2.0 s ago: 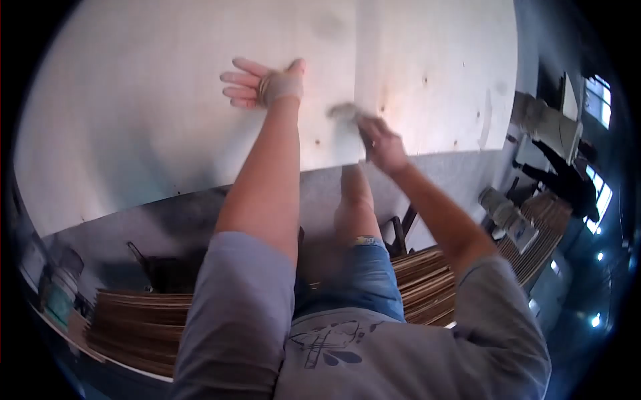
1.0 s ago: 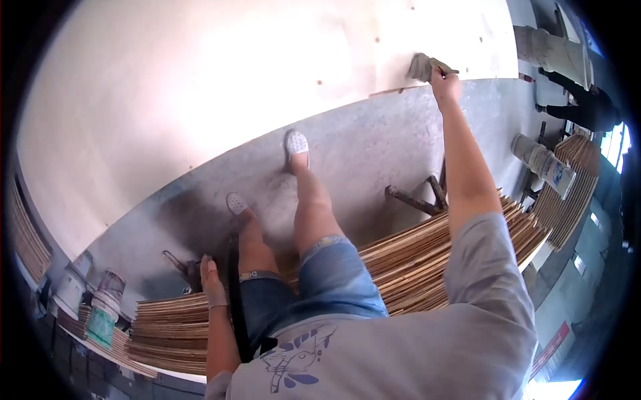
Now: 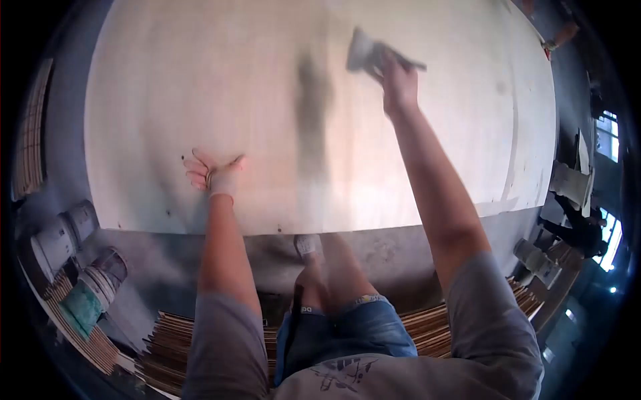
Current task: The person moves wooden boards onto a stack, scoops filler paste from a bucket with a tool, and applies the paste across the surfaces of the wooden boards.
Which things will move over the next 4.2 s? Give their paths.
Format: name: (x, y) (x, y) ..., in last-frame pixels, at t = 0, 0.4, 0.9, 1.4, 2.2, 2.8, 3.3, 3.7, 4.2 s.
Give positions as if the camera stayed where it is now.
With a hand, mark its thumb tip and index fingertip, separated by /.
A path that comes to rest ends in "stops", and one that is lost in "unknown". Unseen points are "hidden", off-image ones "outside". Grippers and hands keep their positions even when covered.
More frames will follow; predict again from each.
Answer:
putty scraper: (373, 54) (325, 20) (299, 230) (236, 234) (92, 82) (85, 148) (85, 184) (110, 245) (143, 398)
left hand: (245, 158)/(194, 150) (246, 159)/(193, 151) (235, 179)/(202, 151) (147, 298)/(145, 293) (109, 196)/(94, 188) (101, 200)/(89, 192) (134, 294)/(128, 288) (158, 319)/(150, 315) outside
right hand: (389, 50)/(382, 44) (333, 15)/(336, 15) (305, 254)/(304, 237) (238, 240)/(241, 230) (92, 77)/(92, 76) (86, 150)/(86, 148) (83, 183)/(83, 179) (109, 250)/(111, 244) (137, 399)/(141, 398)

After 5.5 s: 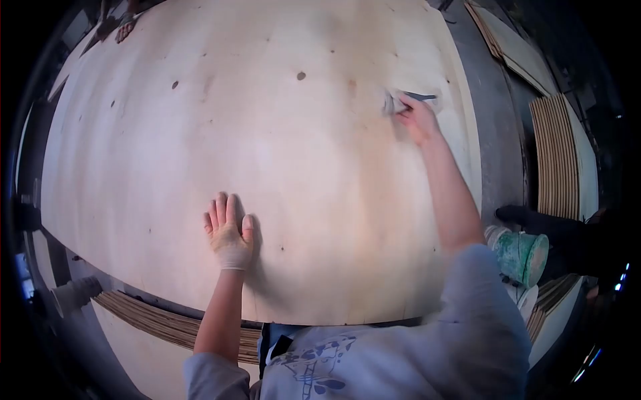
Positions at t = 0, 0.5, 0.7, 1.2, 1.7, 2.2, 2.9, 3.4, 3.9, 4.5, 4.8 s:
putty scraper: (401, 101) (365, 209) (344, 324) (330, 328) (307, 333) (135, 275) (177, 81) (111, 133) (99, 274) (84, 202) (125, 97)
left hand: (248, 215)/(232, 195) (247, 223)/(232, 205) (253, 232)/(243, 213) (192, 348)/(189, 337) (177, 339)/(174, 329) (94, 264)/(88, 254) (82, 213)/(78, 203) (79, 217)/(76, 206) (72, 255)/(70, 245) (67, 202)/(63, 191) (65, 190)/(65, 180)
right hand: (400, 93)/(399, 100) (374, 215)/(368, 206) (349, 333)/(346, 326) (328, 332)/(335, 326) (306, 336)/(310, 330) (133, 276)/(137, 270) (173, 83)/(180, 84) (108, 132)/(113, 127) (102, 282)/(98, 272) (81, 201)/(86, 200) (121, 90)/(127, 91)

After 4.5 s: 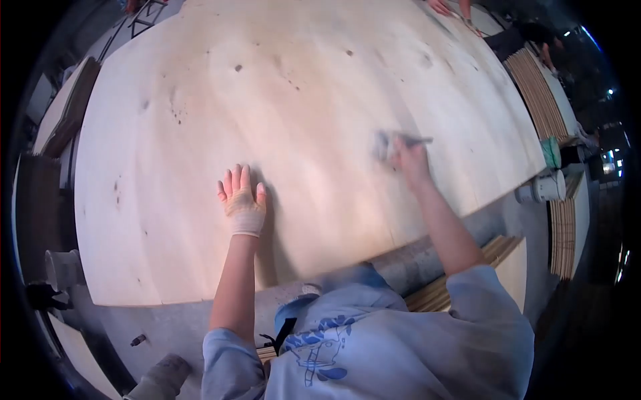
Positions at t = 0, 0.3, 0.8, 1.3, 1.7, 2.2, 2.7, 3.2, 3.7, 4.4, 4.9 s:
putty scraper: (393, 145) (360, 50) (235, 57) (178, 176) (151, 106) (130, 257) (118, 313) (69, 344) outside hidden hidden
large pale plywood board: (509, 280) (509, 280) (509, 280) (509, 280) (509, 280) (509, 280) (509, 280) (509, 280) (509, 280) outside outside
left hand: (261, 188)/(248, 169) (254, 166)/(239, 151) (246, 168)/(232, 154) (115, 251)/(110, 245) (96, 257)/(87, 251) (98, 264)/(91, 256) (105, 337)/(104, 330) (109, 365)/(110, 361) (145, 397)/(149, 395) (229, 385)/(229, 381) (221, 387)/(218, 380)
right hand: (395, 140)/(392, 143) (360, 41)/(364, 46) (230, 54)/(237, 53) (173, 170)/(180, 163) (144, 98)/(154, 95) (132, 257)/(129, 253) (114, 314)/(117, 307) (63, 340)/(65, 341) outside/(116, 399) outside outside/(235, 398)

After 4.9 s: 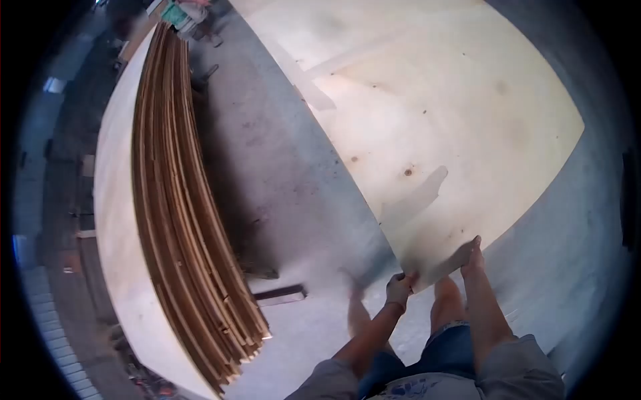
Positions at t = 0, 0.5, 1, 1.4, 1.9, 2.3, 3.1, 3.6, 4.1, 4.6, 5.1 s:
putty scraper: hidden hidden hidden hidden hidden hidden hidden hidden (550, 365) (554, 387) (555, 325)
large pale plywood board: (421, 105) (328, 97) outside outside hidden (109, 321) (121, 361) stops
left hand: (413, 269)/(409, 273) (277, 303)/(281, 303) (279, 363)/(289, 365) (355, 316)/(361, 317) (274, 365)/(291, 356) (223, 383)/(222, 378) outside/(303, 399) outside/(478, 393) outside outside/(461, 387) (392, 193)/(393, 196)
right hand: (479, 236)/(467, 242) (448, 273)/(426, 275) (551, 202)/(537, 199) unknown

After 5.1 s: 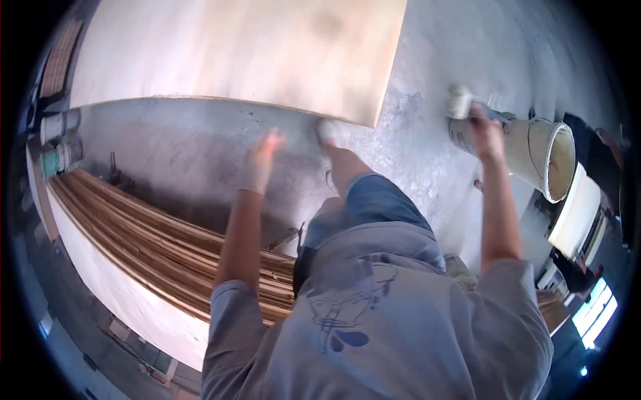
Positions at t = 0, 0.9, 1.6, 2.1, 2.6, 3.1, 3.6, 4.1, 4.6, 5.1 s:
putty scraper: (469, 107) (251, 26) outside (181, 81) (167, 95) (253, 108) (149, 97) (100, 91) (127, 12) (98, 97)
left hand: (269, 139)/(276, 137) (179, 54)/(163, 45) (189, 34)/(170, 29) (176, 34)/(169, 26) (117, 126)/(119, 120) (127, 136)/(132, 134) (111, 126)/(118, 126) (89, 91)/(86, 91) (97, 81)/(89, 82) (96, 80)/(89, 81)
right hand: (476, 107)/(471, 105) (252, 26)/(256, 22) outside (178, 93)/(179, 82) (167, 101)/(169, 94) (255, 109)/(261, 111) (147, 104)/(150, 95) (98, 90)/(102, 88) (124, 12)/(131, 9) (96, 104)/(97, 97)

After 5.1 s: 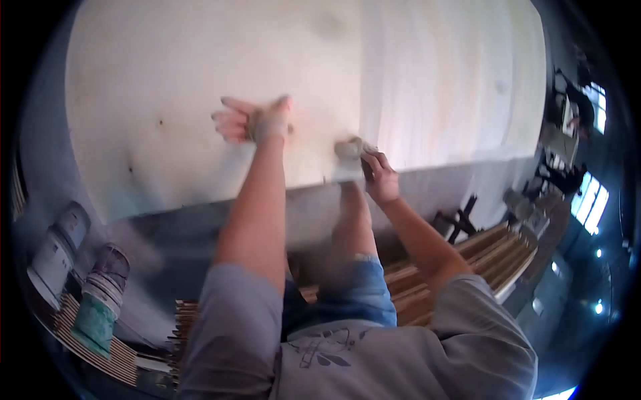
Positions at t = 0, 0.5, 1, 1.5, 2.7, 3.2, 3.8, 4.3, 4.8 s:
putty scraper: (360, 152) (347, 168) (183, 187) (129, 213) (72, 147) hidden (74, 46) hidden hidden
left hand: (286, 99)/(221, 104) (171, 250)/(162, 240) (130, 261)/(128, 250) (94, 290)/(95, 284) unknown
right hand: (369, 172)/(364, 153) (352, 178)/(353, 168) (181, 189)/(198, 170) (134, 223)/(130, 212) (69, 145)/(75, 149) unknown

